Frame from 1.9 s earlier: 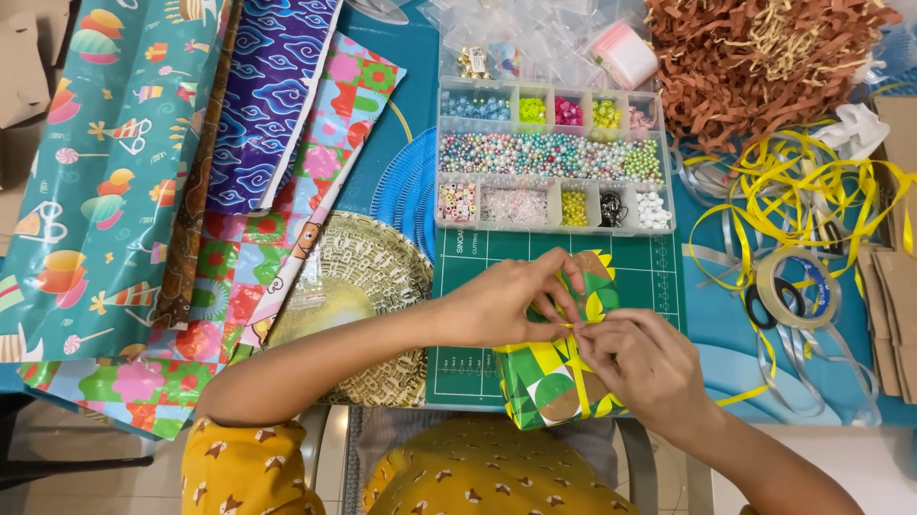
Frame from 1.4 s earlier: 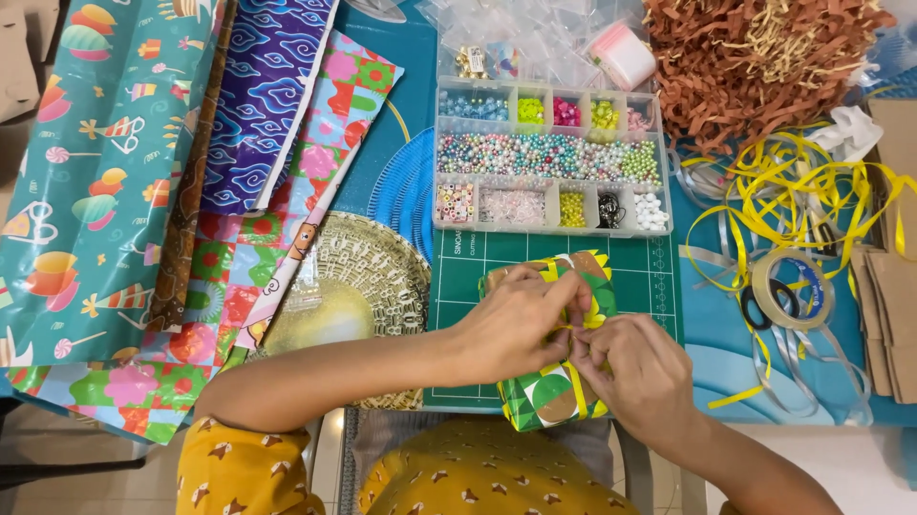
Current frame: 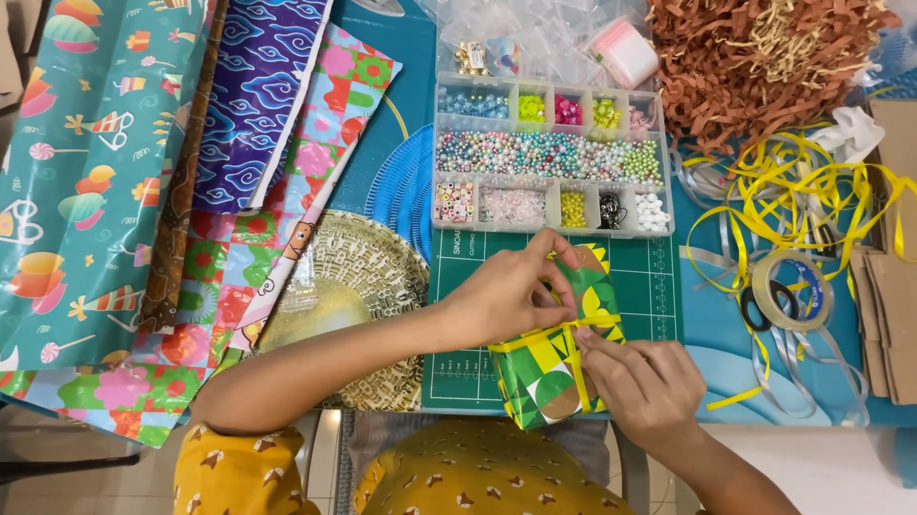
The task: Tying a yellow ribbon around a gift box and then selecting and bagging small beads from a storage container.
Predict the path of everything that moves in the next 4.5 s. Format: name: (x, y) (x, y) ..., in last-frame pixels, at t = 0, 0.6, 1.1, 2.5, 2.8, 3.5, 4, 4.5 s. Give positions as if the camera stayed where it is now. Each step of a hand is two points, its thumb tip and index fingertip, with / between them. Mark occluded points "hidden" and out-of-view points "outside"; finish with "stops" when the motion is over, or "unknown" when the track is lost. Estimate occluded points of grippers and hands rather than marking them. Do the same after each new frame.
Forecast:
green and yellow wrapped gift box: (556, 339) (561, 337) (562, 339) (536, 359) (541, 354) (516, 359) (369, 146) (346, 103)
yellow gift ribbon: (567, 329) (568, 327) (568, 329) (539, 358) (543, 355) (516, 356) (369, 142) (338, 88)
left hand: (572, 317)/(571, 273) (558, 305)/(569, 263) (549, 292)/(564, 265) (499, 405)/(469, 332) (562, 421)/(542, 306) (424, 407)/(418, 316) (276, 205)/(230, 126) (292, 114)/(249, 78)
right hand: (574, 348)/(586, 352) (573, 364)/(592, 366) (582, 367)/(599, 381) (621, 385)/(623, 345) (533, 397)/(557, 311) (603, 396)/(607, 316) (415, 243)/(470, 80) (358, 163)/(414, 61)

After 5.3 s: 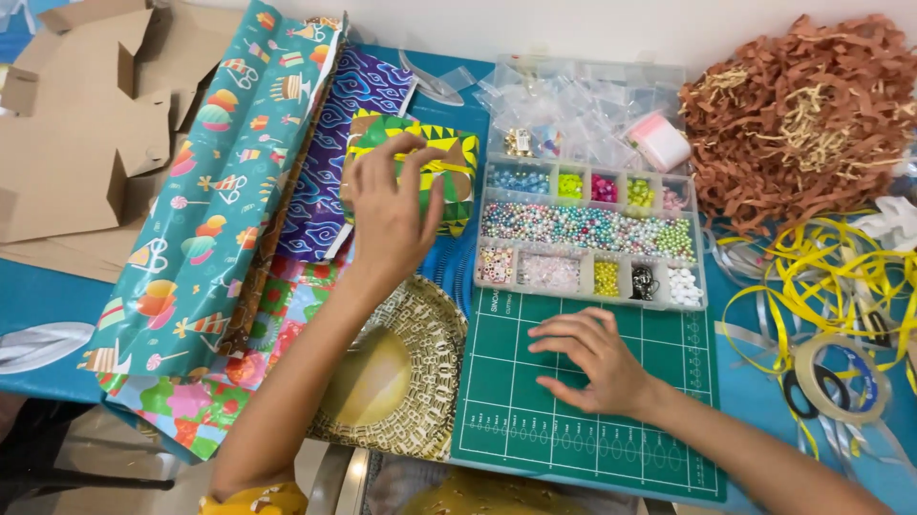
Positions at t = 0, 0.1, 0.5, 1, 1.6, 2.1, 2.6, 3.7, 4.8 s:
small clear zip bag: hidden hidden hidden hidden hidden hidden (647, 224) (584, 329) (586, 341)
left hand: (438, 177)/(439, 153) (498, 172)/(506, 160) (524, 147)/(533, 139) (549, 91)/(560, 88) (610, 114)/(605, 77) (617, 110)/(608, 83) (672, 253)/(681, 200) (601, 359)/(598, 316) (585, 331)/(608, 327)
right hand: (530, 380)/(526, 350) (532, 380)/(528, 358) (540, 377)/(538, 357) (557, 355)/(553, 344) (553, 356)/(546, 346) (554, 355)/(547, 345) (611, 393)/(610, 379) (597, 344)/(581, 335) (605, 336)/(600, 330)

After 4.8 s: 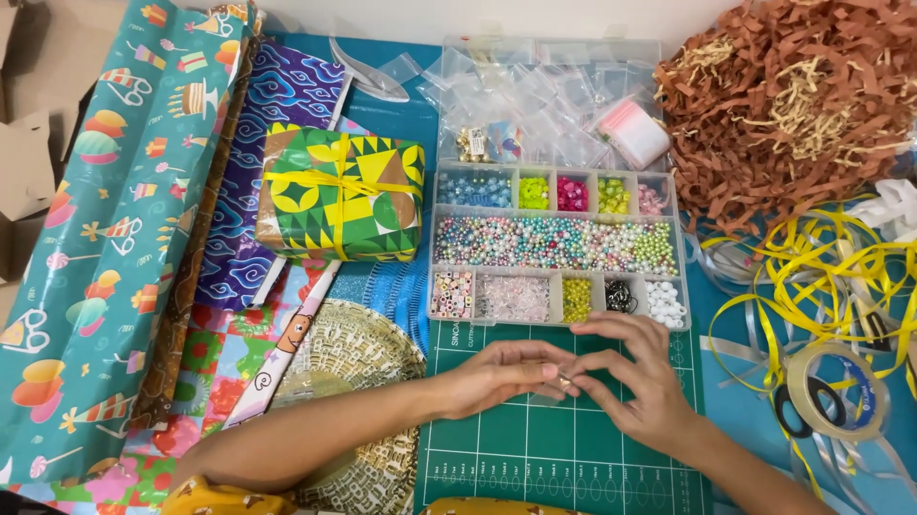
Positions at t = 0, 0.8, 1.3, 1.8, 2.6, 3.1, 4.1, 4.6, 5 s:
left hand: (552, 372)/(579, 362) (551, 382)/(585, 385) stops
right hand: (574, 379)/(569, 371) (497, 282)/(510, 284) (518, 281)/(522, 277) (644, 284)/(632, 272) (617, 356)/(599, 396) (616, 354)/(600, 394) (618, 373)/(602, 398) (692, 304)/(677, 284) (671, 327)/(651, 295)

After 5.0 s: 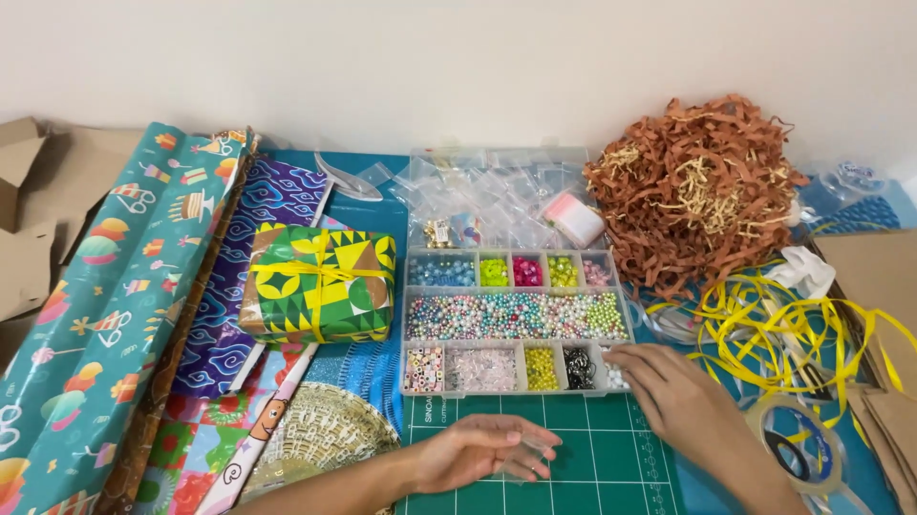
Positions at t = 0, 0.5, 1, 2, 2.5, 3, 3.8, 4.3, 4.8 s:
small clear zip bag: (523, 456) (523, 458) (523, 455) (522, 449) (523, 450) (524, 451) (518, 453) (516, 439) (512, 434)
left hand: (524, 438)/(557, 441) (523, 433)/(557, 440) (523, 436)/(556, 441) (522, 433)/(555, 435) (494, 402)/(555, 432) (521, 438)/(556, 436) (515, 438)/(551, 435) (511, 426)/(547, 420) (511, 422)/(546, 416)
right hand: (625, 383)/(604, 355) (636, 400)/(606, 368) (618, 391)/(610, 371) (557, 424)/(562, 378) (609, 512)/(619, 454) outside/(448, 499) (588, 319)/(573, 301) (634, 383)/(608, 357) (631, 378)/(605, 366)

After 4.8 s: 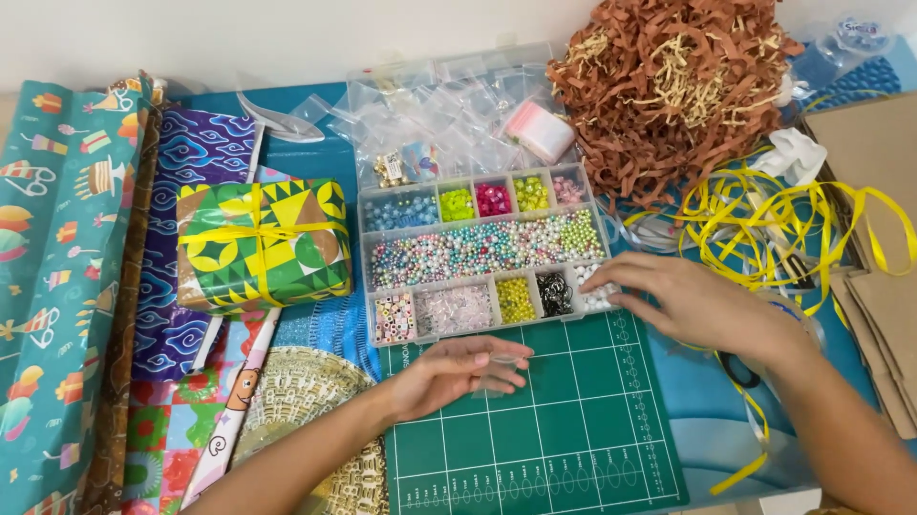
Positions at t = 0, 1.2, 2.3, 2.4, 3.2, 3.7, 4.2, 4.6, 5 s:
first pinch of white beads: hidden hidden (601, 311) (601, 311) (526, 341) (506, 357) (503, 376) (495, 377) (494, 380)
right hand: (614, 301)/(586, 292) (618, 310)/(585, 299) (611, 316)/(595, 310) (608, 314)/(594, 311) (529, 346)/(520, 332) (515, 347)/(503, 336) (516, 358)/(500, 350) (549, 329)/(527, 318) (609, 283)/(596, 273)

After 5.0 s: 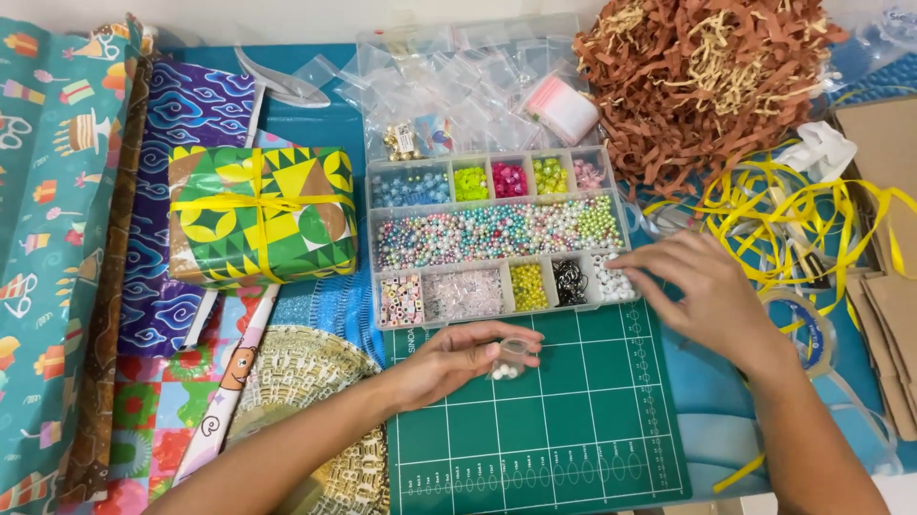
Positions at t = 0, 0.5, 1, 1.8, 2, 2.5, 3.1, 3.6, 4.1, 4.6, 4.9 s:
second pinch of white beads: hidden (619, 288) (621, 282) (539, 351) (538, 351) (520, 366) stops
right hand: (628, 275)/(614, 264) (624, 305)/(605, 286) (633, 290)/(614, 281) (549, 355)/(536, 337) (549, 354)/(535, 336) (551, 357)/(531, 328) (620, 307)/(599, 280) (608, 297)/(603, 282) (620, 296)/(606, 287) stops

